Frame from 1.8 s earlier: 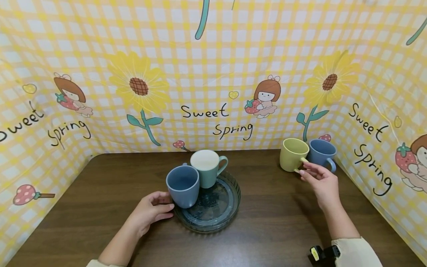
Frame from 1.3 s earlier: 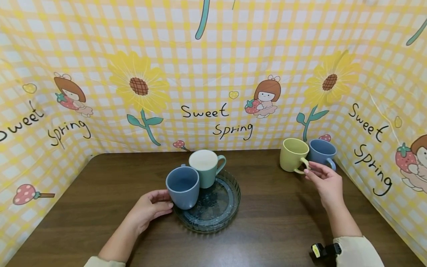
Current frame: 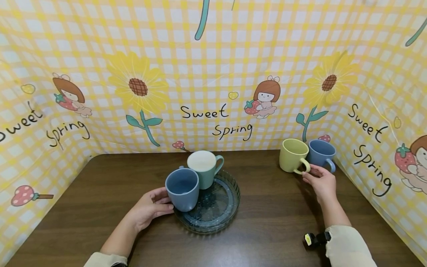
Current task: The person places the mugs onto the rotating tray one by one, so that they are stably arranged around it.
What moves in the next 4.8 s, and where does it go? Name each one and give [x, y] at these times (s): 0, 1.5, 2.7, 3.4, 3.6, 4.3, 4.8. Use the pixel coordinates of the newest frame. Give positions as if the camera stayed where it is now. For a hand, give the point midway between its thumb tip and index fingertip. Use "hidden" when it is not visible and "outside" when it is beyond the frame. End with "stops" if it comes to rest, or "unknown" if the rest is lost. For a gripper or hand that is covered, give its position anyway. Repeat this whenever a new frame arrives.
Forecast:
yellow-green mug: [294, 156] [295, 156] [287, 156] [281, 155] [279, 155] [272, 157] [267, 159]
right hand: [296, 169] [298, 168] [293, 168] [288, 166] [286, 167] [280, 170] [277, 171]

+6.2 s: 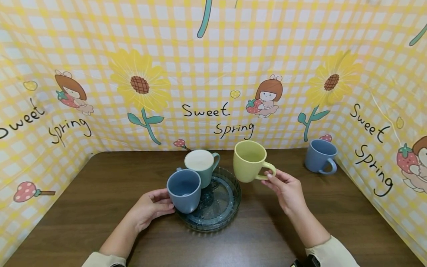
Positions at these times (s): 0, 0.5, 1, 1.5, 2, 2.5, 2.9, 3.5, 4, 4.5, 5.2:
yellow-green mug: [250, 161] [240, 164] [232, 167] [227, 167] [224, 170] [222, 171] stops
blue mug: [184, 191] [185, 193] [187, 195] [187, 196] [187, 196] [187, 196] [188, 197] stops
mint mug with white interior: [199, 167] [197, 167] [195, 167] [194, 167] [194, 167] [192, 167] [191, 168] stops
left hand: [168, 196] [167, 197] [166, 198] [167, 195] [168, 196] [168, 197] [169, 196] [166, 191] [166, 188] [168, 188] [169, 192]
right hand: [260, 172] [252, 174] [243, 177] [238, 177] [234, 178] [232, 181] [231, 181] [235, 180] [242, 177] [252, 176] [263, 175]

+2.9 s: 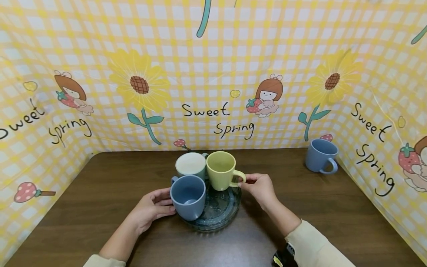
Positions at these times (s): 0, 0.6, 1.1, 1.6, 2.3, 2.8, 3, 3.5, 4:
right hand: [231, 181] [235, 180] [243, 177] [252, 176] [263, 175] [272, 174] [276, 172] [284, 171] [293, 171]

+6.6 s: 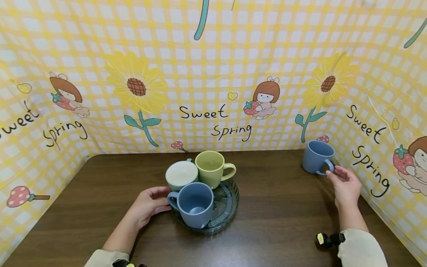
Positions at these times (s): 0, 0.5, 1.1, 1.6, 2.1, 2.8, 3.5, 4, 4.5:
blue mug: [318, 157] [318, 157] [318, 157] [317, 157] [317, 156] [312, 156] [309, 155] [306, 155] [301, 155]
right hand: [321, 167] [317, 169] [312, 169] [314, 168] [315, 167] [313, 167] [310, 167] [308, 167] [304, 168]

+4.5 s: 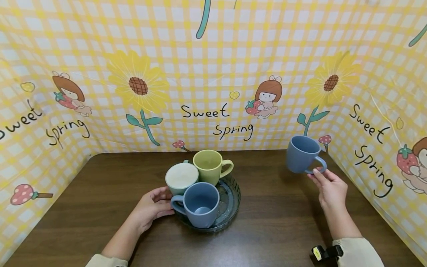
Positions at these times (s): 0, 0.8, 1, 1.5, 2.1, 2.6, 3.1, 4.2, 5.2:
yellow-green mug: [208, 167] [207, 166] [207, 167] [206, 166] [205, 166] [204, 166] [202, 167] [198, 166] [197, 166]
blue mug: [303, 154] [296, 155] [295, 155] [292, 157] [288, 159] [282, 161] [273, 163] [252, 168] [234, 169]
blue mug: [202, 205] [203, 205] [203, 205] [204, 205] [205, 205] [207, 205] [208, 204] [214, 203] [215, 203]
mint mug with white interior: [182, 179] [181, 181] [182, 181] [182, 182] [181, 183] [181, 185] [182, 187] [182, 191] [183, 193]
right hand: [306, 167] [301, 168] [300, 168] [298, 170] [294, 174] [288, 175] [281, 177] [261, 180] [244, 182]

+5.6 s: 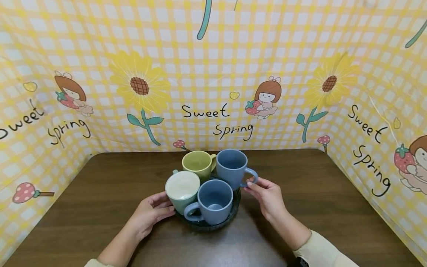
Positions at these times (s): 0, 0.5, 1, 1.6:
blue mug: [232, 168] [227, 170] [224, 170] [223, 171]
right hand: [241, 181] [237, 184] [233, 183] [232, 187]

